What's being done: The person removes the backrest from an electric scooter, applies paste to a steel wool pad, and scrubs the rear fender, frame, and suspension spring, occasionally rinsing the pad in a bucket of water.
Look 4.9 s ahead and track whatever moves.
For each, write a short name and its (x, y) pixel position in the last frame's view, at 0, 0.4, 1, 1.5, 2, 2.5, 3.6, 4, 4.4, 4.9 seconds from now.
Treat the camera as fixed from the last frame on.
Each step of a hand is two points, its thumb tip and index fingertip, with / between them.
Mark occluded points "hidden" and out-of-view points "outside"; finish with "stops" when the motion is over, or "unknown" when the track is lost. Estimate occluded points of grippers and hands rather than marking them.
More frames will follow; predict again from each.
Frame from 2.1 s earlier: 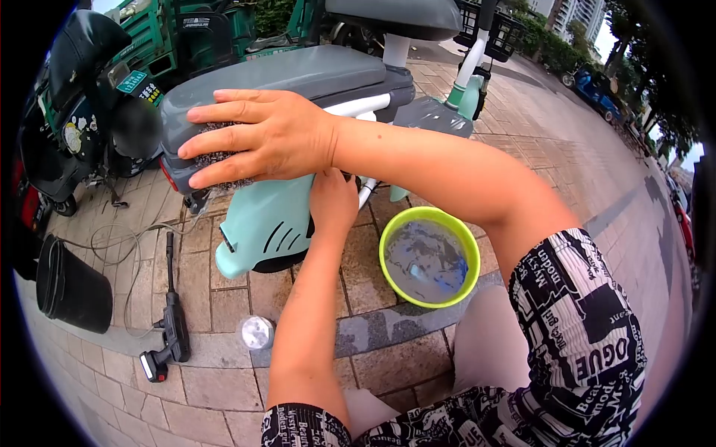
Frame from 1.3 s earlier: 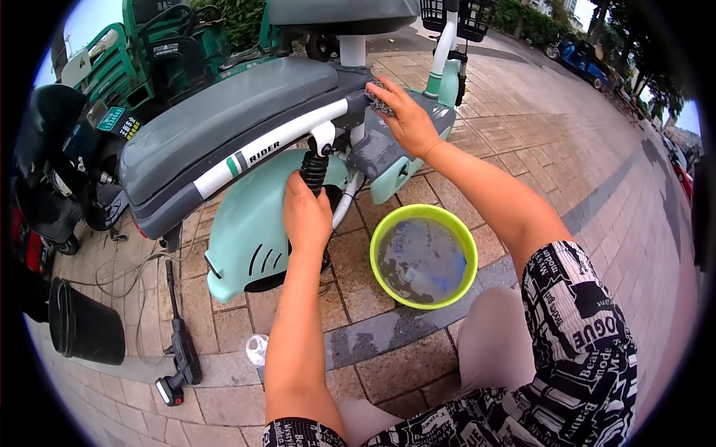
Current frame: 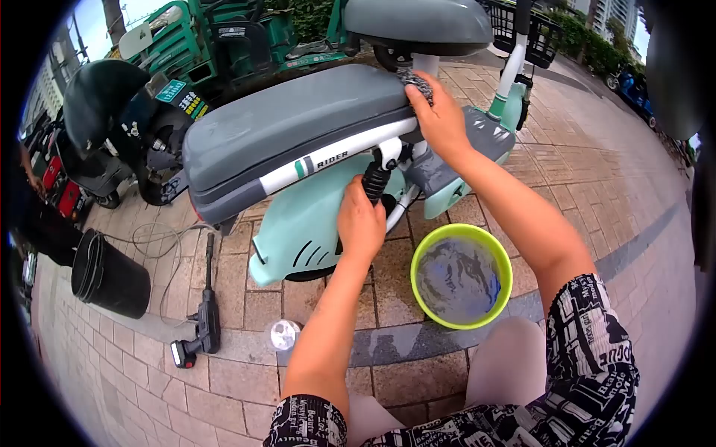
steel wool pad: (417, 86) (246, 129) (147, 101) (243, 202) (260, 194) (322, 155) (452, 288) (460, 242) (428, 152) (436, 161)
left hand: (377, 201)/(361, 176) (377, 205)/(357, 177) (380, 205)/(362, 180) (374, 201)/(358, 174) (380, 204)/(361, 180) (377, 201)/(362, 181) (380, 194)/(359, 171) (379, 194)/(377, 171) stops
right hand: (408, 86)/(411, 75) (246, 145)/(232, 113) (129, 122)/(139, 91) (270, 214)/(220, 211) (290, 198)/(243, 208) (354, 164)/(314, 164) (459, 299)/(446, 287) (459, 245)/(459, 231) (429, 147)/(434, 125) (441, 172)/(431, 157)

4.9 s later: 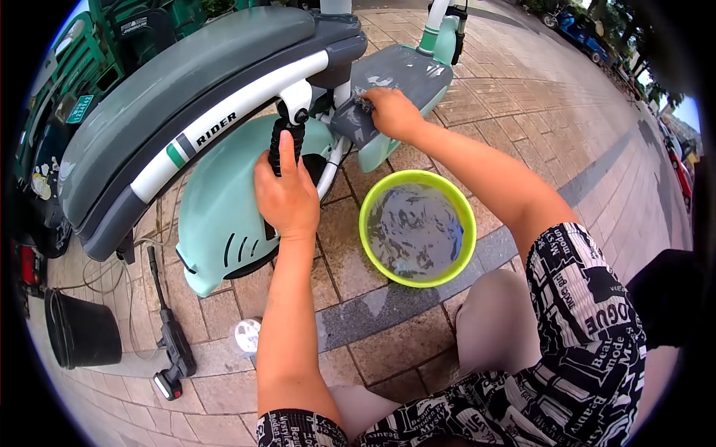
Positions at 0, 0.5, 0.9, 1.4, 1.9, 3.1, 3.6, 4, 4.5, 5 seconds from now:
steel wool pad: (365, 105) (275, 102) (276, 103) (307, 69) (380, 135) (289, 165) (260, 192) (215, 225) (257, 289) (227, 282)
left hand: (298, 159)/(280, 133) (300, 167)/(268, 145) (300, 168)/(269, 147) (297, 167)/(268, 146) (299, 166)/(270, 144) (304, 247)/(297, 217) (294, 253)/(293, 245) (273, 281)/(272, 270) (260, 280)/(257, 267) (223, 288)/(226, 271)
right hand: (372, 117)/(358, 102) (317, 120)/(288, 87) (327, 110)/(284, 90) (340, 91)/(299, 71) (400, 148)/(374, 128) (305, 183)/(269, 165) (294, 210)/(257, 213) (244, 240)/(209, 238) (270, 271)/(243, 272) (249, 276)/(216, 279)

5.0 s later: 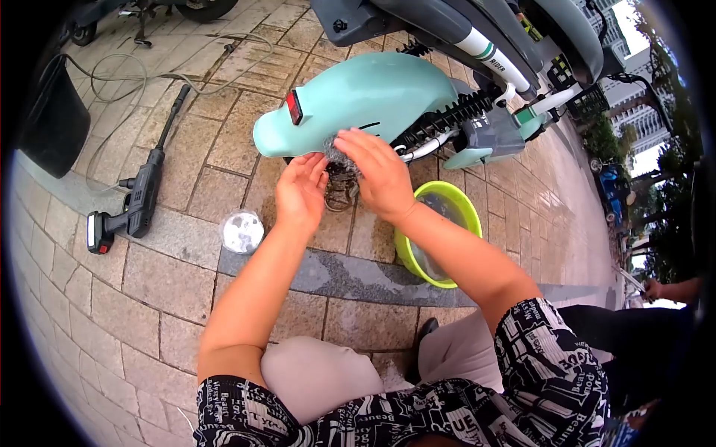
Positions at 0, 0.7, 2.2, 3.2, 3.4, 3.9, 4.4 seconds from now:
steel wool pad: (340, 155) (299, 103) hidden (451, 237) (447, 237) (444, 248) (468, 213)
left hand: (303, 162)/(313, 150) (307, 163)/(318, 154) (247, 168)/(292, 142) (388, 201)/(387, 200) (436, 246)/(430, 244) (411, 260)/(408, 254) (418, 243)/(413, 240)
right hand: (363, 167)/(341, 144) (310, 127)/(296, 98) (269, 164)/(257, 135) (452, 245)/(449, 233) (440, 241)/(446, 234) (444, 254)/(443, 238) (465, 211)/(464, 200)

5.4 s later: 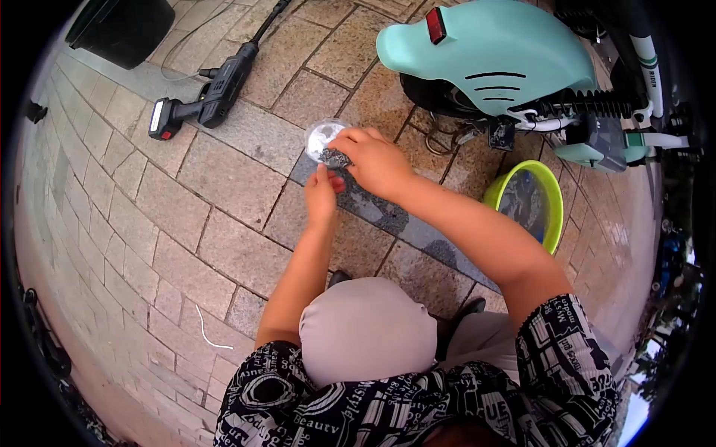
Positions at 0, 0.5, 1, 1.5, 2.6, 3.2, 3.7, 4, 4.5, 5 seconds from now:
steel wool pad: (335, 158) (337, 140) (525, 69) (450, 76) (383, 66) (403, 75) (390, 58) (396, 76) (405, 77) (491, 103)
left hand: (322, 163)/(335, 173) (320, 167)/(331, 174) (393, 83)/(409, 85) (379, 64)/(402, 63) (353, 69)/(394, 67) (352, 72)/(398, 69) (347, 74)/(398, 70) (347, 68)/(398, 66) (345, 71)/(394, 69) (388, 61)/(401, 63)
right hand: (353, 164)/(339, 148) (347, 152)/(337, 144) (503, 93)/(515, 60) (479, 99)/(469, 69) (419, 92)/(387, 63) (417, 103)/(399, 58) (407, 88)/(397, 52) (432, 104)/(404, 77) (442, 106)/(410, 80) (505, 130)/(489, 100)

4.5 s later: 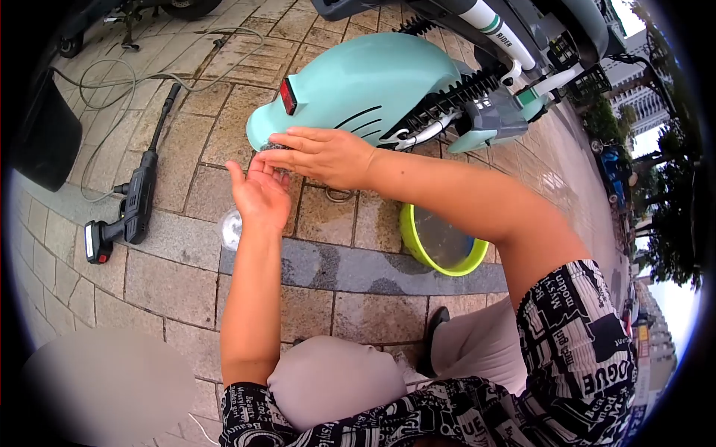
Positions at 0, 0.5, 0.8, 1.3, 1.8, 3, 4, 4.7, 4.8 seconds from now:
steel wool pad: (275, 152) (359, 142) (375, 123) (366, 137) (357, 147) (390, 100) (346, 154) (356, 139) (357, 137)
left hand: (228, 163)/(267, 146) (258, 142)/(273, 137) stops
right hand: (316, 164)/(281, 153) (381, 160)/(356, 141) (390, 144)/(370, 114) (380, 148)/(364, 137) (377, 143)/(362, 135) (381, 110)/(373, 94) (354, 146)/(349, 142) (360, 144)/(348, 143) (374, 125)/(365, 121)

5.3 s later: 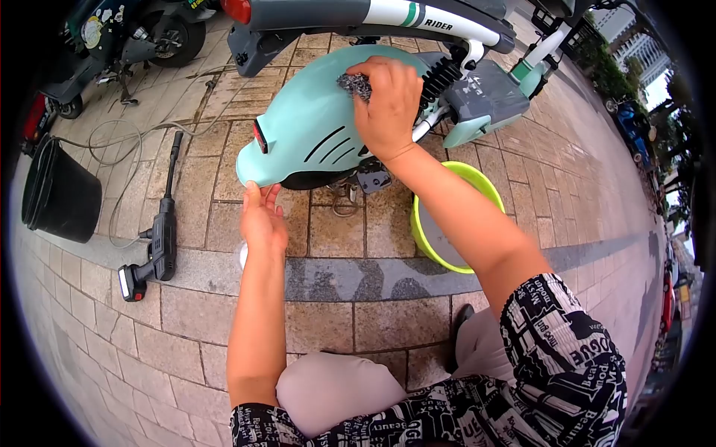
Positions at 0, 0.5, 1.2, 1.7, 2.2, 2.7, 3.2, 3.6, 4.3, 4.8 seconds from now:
steel wool pad: (356, 85) (286, 86) (277, 140) (263, 138) (350, 139) (349, 163) (380, 147) (385, 138) (353, 140) (392, 120)
right hand: (348, 102)/(342, 90) (294, 101)/(281, 82) (287, 172)/(273, 139) (279, 168)/(267, 124) (379, 160)/(343, 144) (372, 176)/(342, 166) (386, 169)/(354, 161) (390, 168)/(356, 161) (359, 173)/(323, 168) (383, 161)/(349, 153)

